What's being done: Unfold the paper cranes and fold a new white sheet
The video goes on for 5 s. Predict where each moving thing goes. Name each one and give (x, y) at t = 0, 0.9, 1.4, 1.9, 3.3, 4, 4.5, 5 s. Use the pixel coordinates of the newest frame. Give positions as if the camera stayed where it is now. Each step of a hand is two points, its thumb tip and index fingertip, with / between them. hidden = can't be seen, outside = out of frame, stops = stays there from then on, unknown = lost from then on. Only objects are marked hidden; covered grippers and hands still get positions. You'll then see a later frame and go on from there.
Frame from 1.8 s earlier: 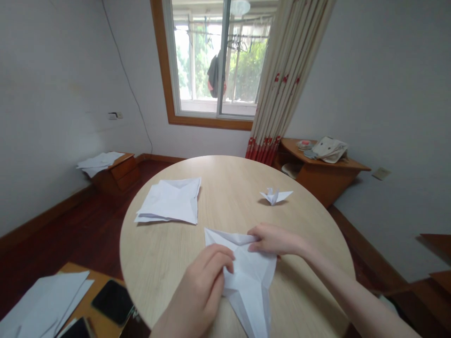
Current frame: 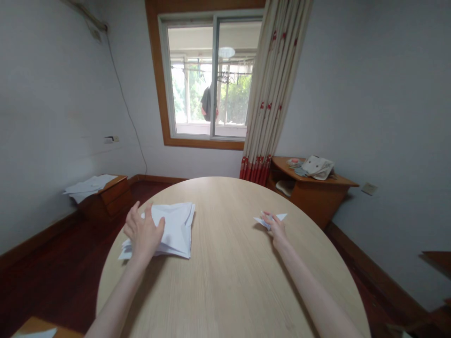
white origami crane paper: hidden outside outside outside (230, 321) (230, 314) outside (221, 327)
left hand: (161, 217)/(154, 205) outside outside (220, 315)/outside outside/(228, 337) (223, 327)/(225, 326) (220, 328)/outside (199, 325)/(198, 307)

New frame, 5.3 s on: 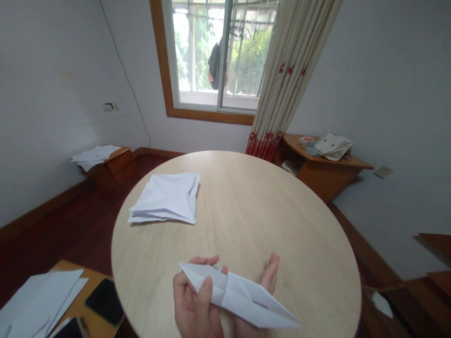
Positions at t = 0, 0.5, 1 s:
white origami crane paper: (233, 293) (227, 283) (239, 289)
left hand: (203, 273)/(198, 274) (220, 264)/(219, 258) (246, 303)/(237, 296)
right hand: (232, 267)/(269, 255) (237, 298)/(231, 260) (244, 282)/(246, 274)

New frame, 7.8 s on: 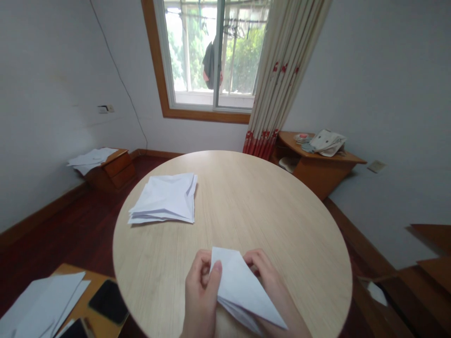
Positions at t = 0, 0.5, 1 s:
white origami crane paper: (238, 285) (233, 278) (239, 300)
left hand: (223, 259)/(221, 271) (231, 288)/(218, 244) (199, 278)/(209, 242)
right hand: (239, 284)/(237, 273) (245, 264)/(241, 271) (268, 311)/(248, 276)

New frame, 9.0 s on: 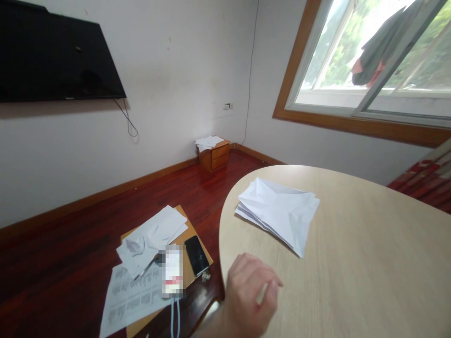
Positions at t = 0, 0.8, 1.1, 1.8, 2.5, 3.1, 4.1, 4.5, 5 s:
white origami crane paper: (278, 210) (278, 210) (278, 210) (278, 210) (278, 210) (278, 210) (284, 209) (270, 205) (269, 201)
left hand: (269, 279)/(282, 290) outside outside outside/(354, 336) outside/(351, 335) outside/(351, 335) (277, 198)/(276, 191) (255, 191)/(246, 185) (254, 191)/(249, 185)

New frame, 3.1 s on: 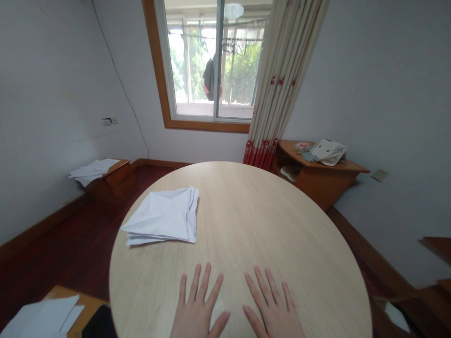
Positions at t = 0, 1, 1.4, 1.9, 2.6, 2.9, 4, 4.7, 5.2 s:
white origami crane paper: (166, 214) (171, 214) (168, 215) (169, 210) (166, 208) (172, 206) (233, 231) (234, 247) (231, 246)
left hand: (221, 305)/(224, 274) (155, 210)/(157, 203) (146, 211)/(136, 209) (147, 210)/(142, 206) (140, 206)/(137, 208) (144, 206)/(139, 205) (217, 232)/(223, 230) (232, 248)/(232, 230) (231, 245)/(227, 222)
right hand: (245, 305)/(243, 275) (194, 223)/(188, 219) (187, 217)/(187, 219) (186, 215)/(184, 216) (186, 213)/(184, 214) (195, 211)/(191, 212) (254, 237)/(246, 219) (248, 240)/(241, 240) (244, 241)/(233, 227)

